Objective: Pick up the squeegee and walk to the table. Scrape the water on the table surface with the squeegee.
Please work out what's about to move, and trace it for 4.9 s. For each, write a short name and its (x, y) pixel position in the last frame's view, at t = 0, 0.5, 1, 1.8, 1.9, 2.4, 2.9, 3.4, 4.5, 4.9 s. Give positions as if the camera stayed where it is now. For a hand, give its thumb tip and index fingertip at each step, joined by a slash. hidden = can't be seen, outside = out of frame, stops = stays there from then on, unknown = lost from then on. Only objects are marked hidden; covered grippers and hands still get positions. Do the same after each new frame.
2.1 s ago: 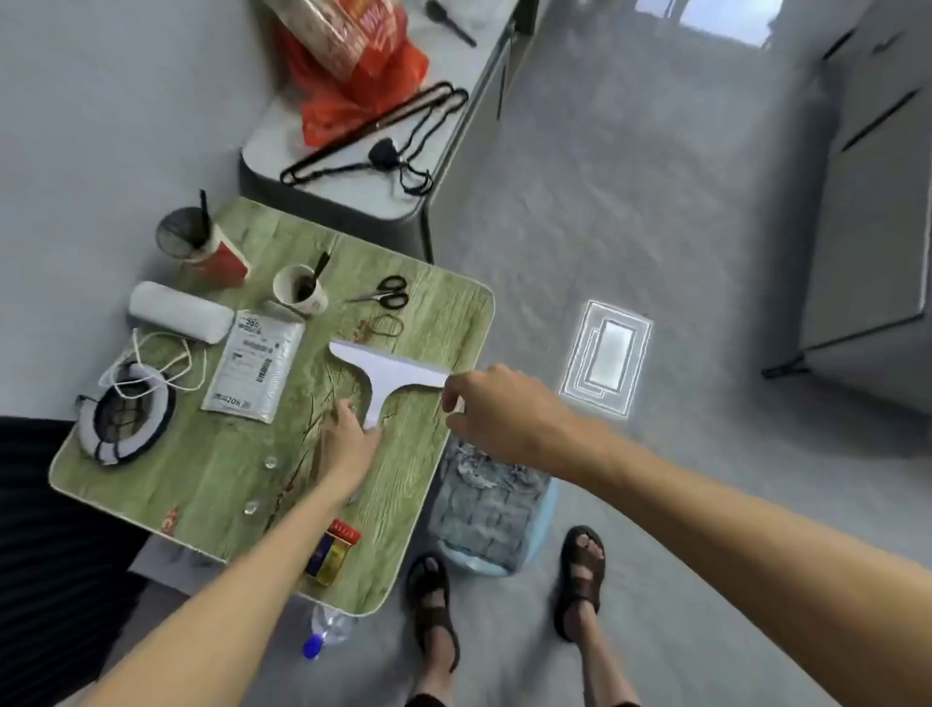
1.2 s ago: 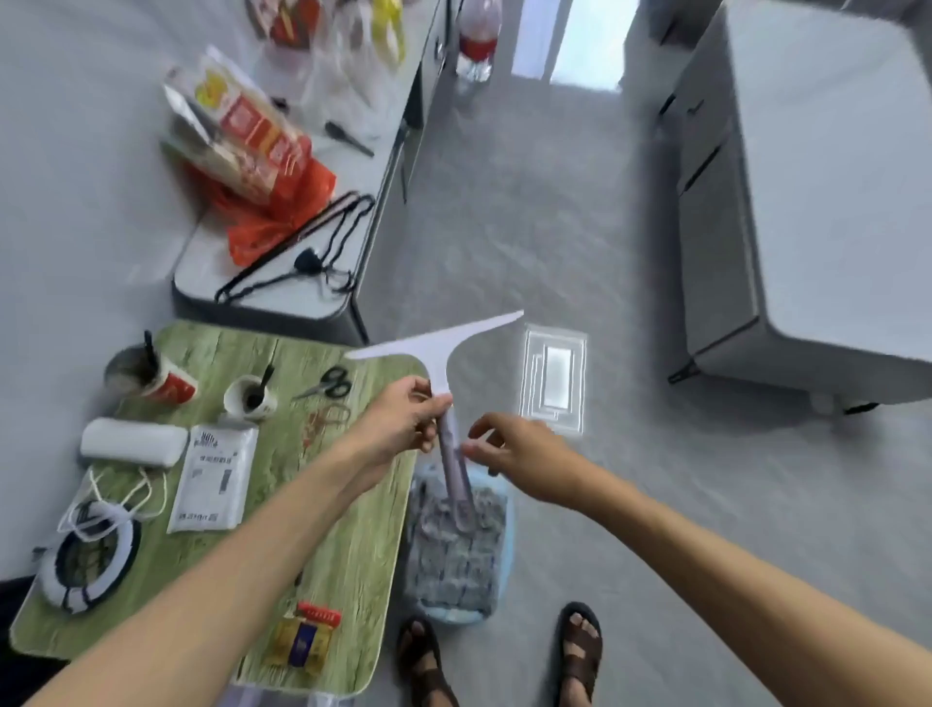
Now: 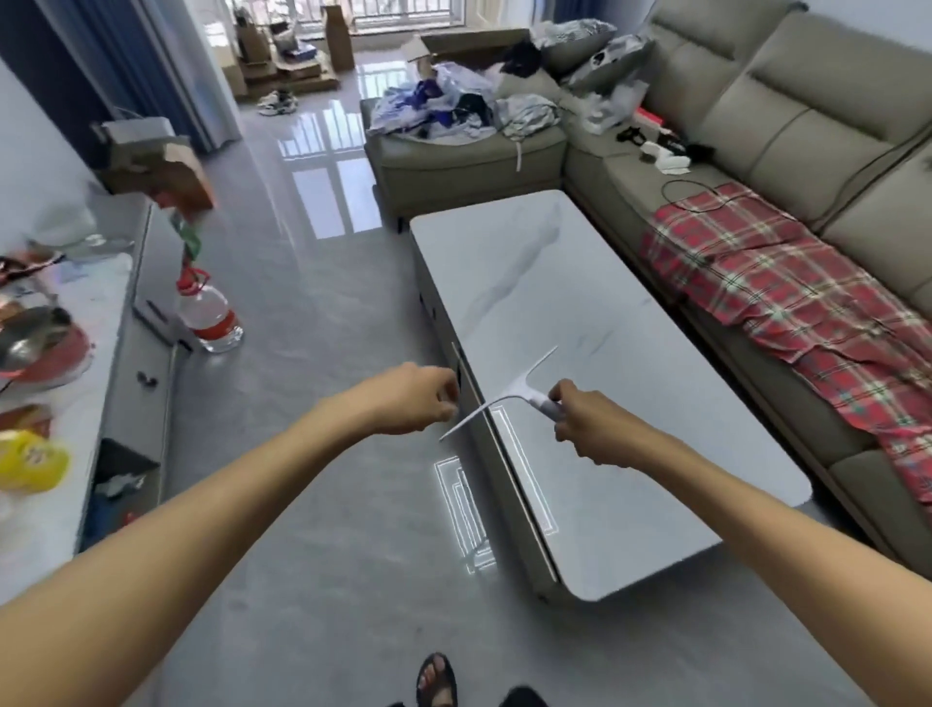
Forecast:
pale lavender squeegee: (521, 391) (487, 212) (480, 144) (541, 173) (550, 172) (556, 177) (545, 188) (547, 182) (544, 196) (539, 178)
left hand: (453, 394)/(455, 392) (441, 185)/(438, 188) (450, 115)/(450, 120) (493, 174)/(493, 174) (497, 190)/(496, 188) (500, 207)/(500, 207) (504, 202)/(501, 208) (500, 207)/(500, 210) (501, 207)/(498, 209) (488, 194)/(487, 190)
right hand: (559, 407)/(555, 401) (508, 232)/(515, 231) (498, 163)/(498, 152) (541, 176)/(545, 180) (548, 175)/(551, 181) (556, 180)/(557, 184) (545, 193)/(546, 192) (545, 194)/(549, 190) (537, 203)/(547, 201) (534, 186)/(540, 187)

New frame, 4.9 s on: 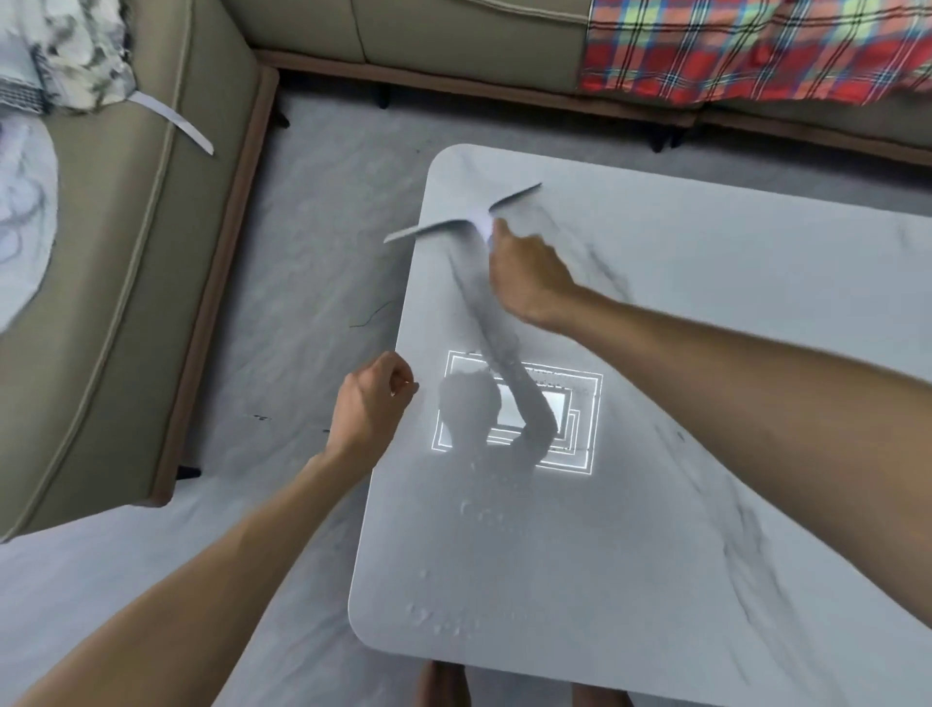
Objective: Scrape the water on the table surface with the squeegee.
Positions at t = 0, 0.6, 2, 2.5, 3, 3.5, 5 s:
pale lavender squeegee: (478, 216) (540, 231) (503, 483) (363, 647) (509, 614) (443, 629) (576, 703)
left hand: (409, 386)/(404, 388) (411, 426)/(396, 404) (379, 563)/(364, 533) (308, 643)/(304, 589) (370, 647)/(364, 611) (401, 655)/(396, 641) (499, 655)/(498, 642)
right hand: (510, 256)/(501, 232) (572, 255)/(568, 249) (597, 513)/(547, 478) (440, 632)/(395, 619) (583, 608)/(539, 579) (519, 616)/(504, 602) (632, 687)/(650, 684)

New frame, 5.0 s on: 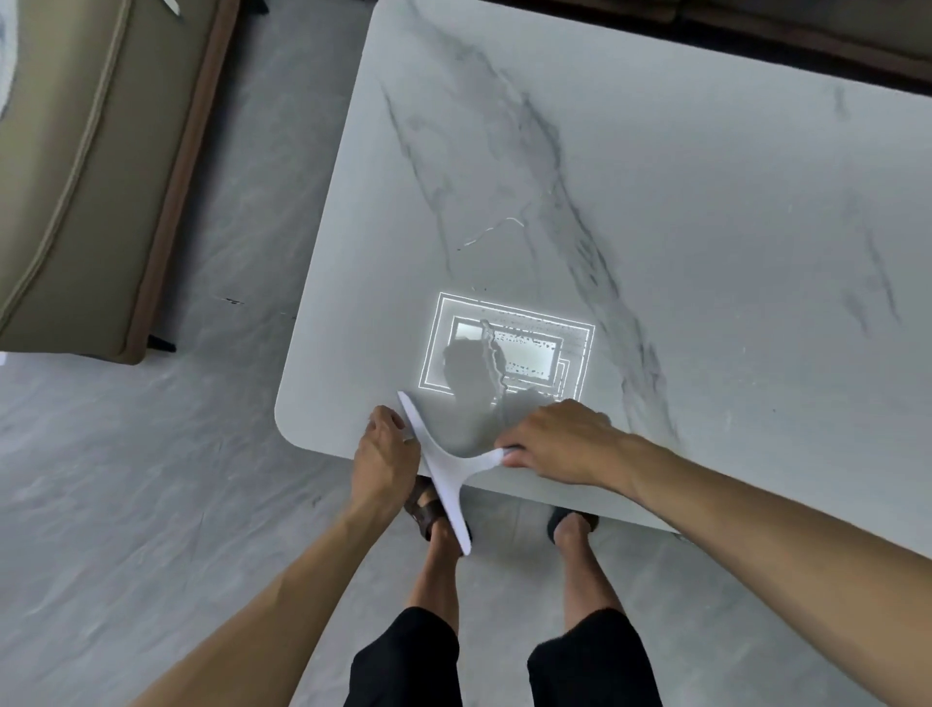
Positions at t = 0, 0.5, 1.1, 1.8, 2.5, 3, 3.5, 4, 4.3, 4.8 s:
pale lavender squeegee: (454, 468) (658, 386) (452, 452) (485, 387) (449, 276) (567, 235) (376, 209) (643, 148) outside (655, 93)
left hand: (399, 441)/(398, 430) (462, 434)/(454, 420) (408, 459)/(396, 451) (377, 419)/(381, 427) (357, 325)/(367, 334) (417, 298)/(418, 289) (342, 270)/(354, 282) (521, 235)/(454, 175) stops
right hand: (504, 455)/(522, 460) (723, 366)/(726, 375) (497, 419)/(505, 418) (535, 356)/(551, 353) (510, 256)/(517, 268) (634, 212)/(642, 220) (431, 189)/(449, 202) (715, 140)/(729, 165) (553, 7)/(540, 11) (716, 126)/(699, 104)

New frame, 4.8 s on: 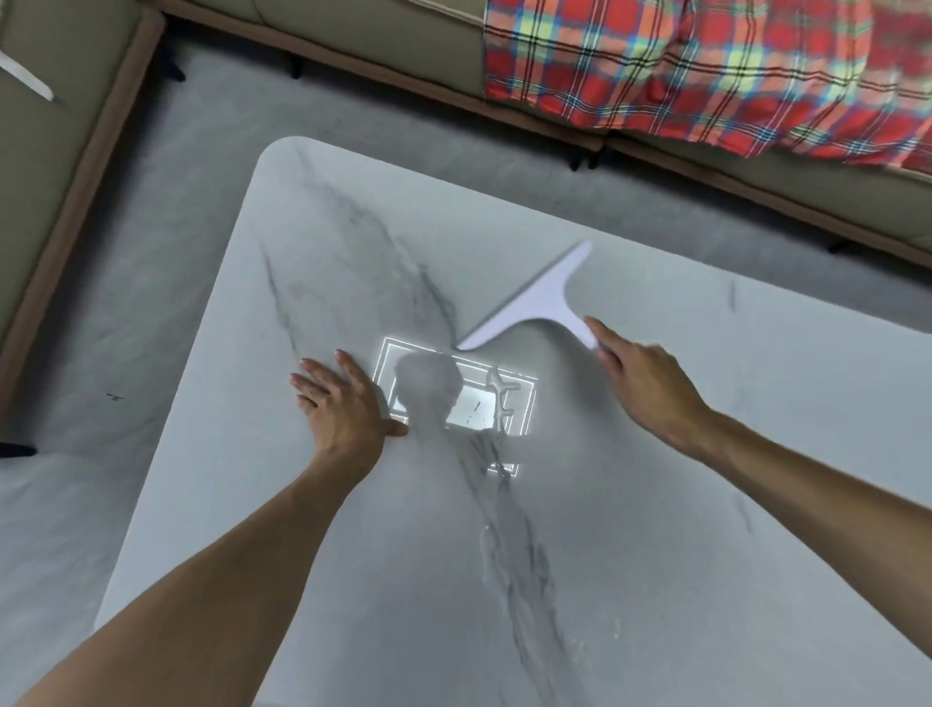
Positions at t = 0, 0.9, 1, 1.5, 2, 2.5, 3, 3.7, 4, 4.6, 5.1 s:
pale lavender squeegee: (546, 302) (638, 394) (647, 453) (584, 273) (625, 500) (643, 260) (531, 530) outside (482, 699) outside outside
left hand: (407, 424)/(335, 353) (417, 487)/(392, 417) (422, 486)/(393, 418) (394, 515)/(378, 455) (431, 532)/(417, 464) (423, 536)/(420, 464) (379, 570)/(383, 526) outside/(282, 701) outside/(382, 690) outside outside/(264, 703)
right hand: (603, 350)/(589, 320) (664, 458)/(663, 426) (677, 504)/(672, 469) (591, 313)/(580, 284) (703, 559)/(670, 513) (651, 296)/(623, 296) (599, 588)/(575, 543) outside outside/(525, 685) outside outside/(345, 690)

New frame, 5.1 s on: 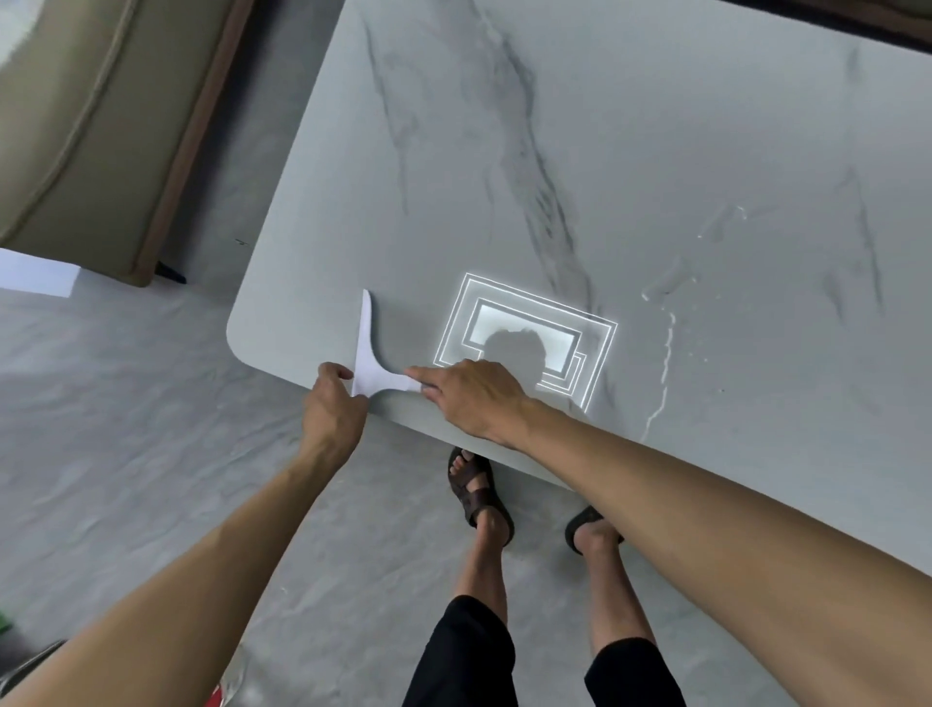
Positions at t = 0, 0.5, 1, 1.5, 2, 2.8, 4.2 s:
pale lavender squeegee: (376, 378) (651, 418) (866, 449) (706, 510) outside (652, 378) (690, 254)
left hand: (357, 398)/(349, 378) (547, 463)/(549, 423) (642, 476)/(635, 446) (631, 510)/(629, 486) (663, 495)/(653, 474) (576, 405)/(564, 390) (605, 315)/(585, 292)
right hand: (433, 384)/(413, 370) (733, 452)/(700, 418) outside/(914, 452) (770, 516)/(735, 494) outside (726, 362)/(694, 352) (767, 239)/(735, 236)

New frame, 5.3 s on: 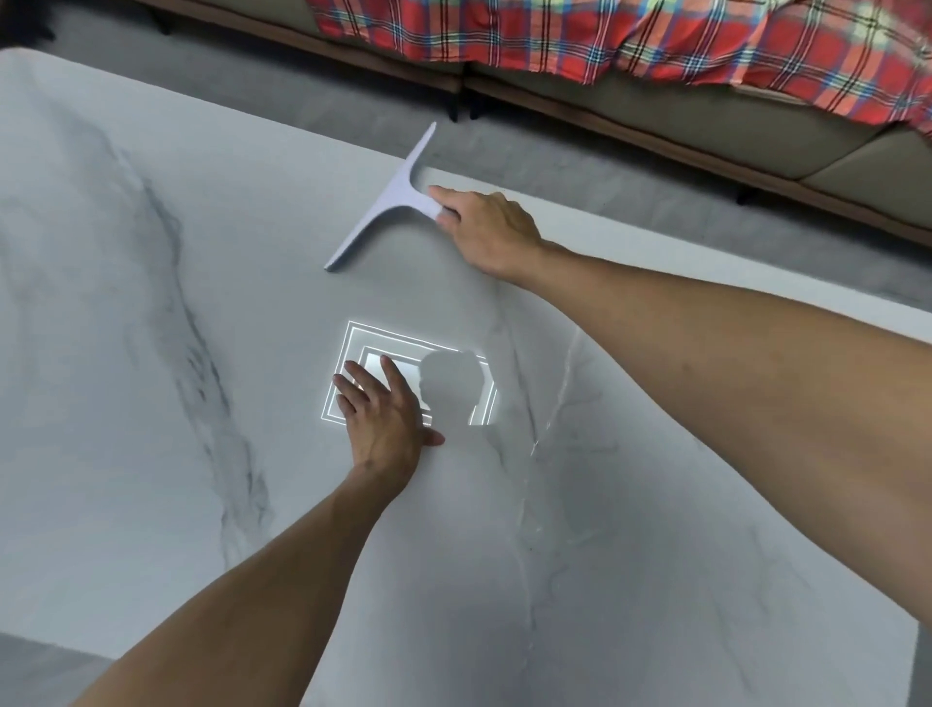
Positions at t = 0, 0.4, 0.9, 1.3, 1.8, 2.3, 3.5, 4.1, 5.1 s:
pale lavender squeegee: (403, 194) (555, 285) (672, 266) (682, 318) (804, 280) (766, 416) (683, 461) (544, 459) (418, 480)
left hand: (442, 432)/(380, 358) (442, 435)/(379, 360) (456, 434)/(444, 366) (488, 431)/(474, 369) (490, 417)/(473, 365) (494, 419)/(479, 368) (435, 564)/(427, 496) (419, 557)/(418, 515) (291, 699)/(306, 672)
right hand: (447, 212)/(430, 198) (613, 323)/(594, 293) (711, 310)/(703, 281) (714, 384)/(711, 351) (823, 313)/(815, 290) (791, 467)/(785, 437) (730, 506)/(716, 469) (594, 514)/(579, 472) (450, 532)/(441, 482)

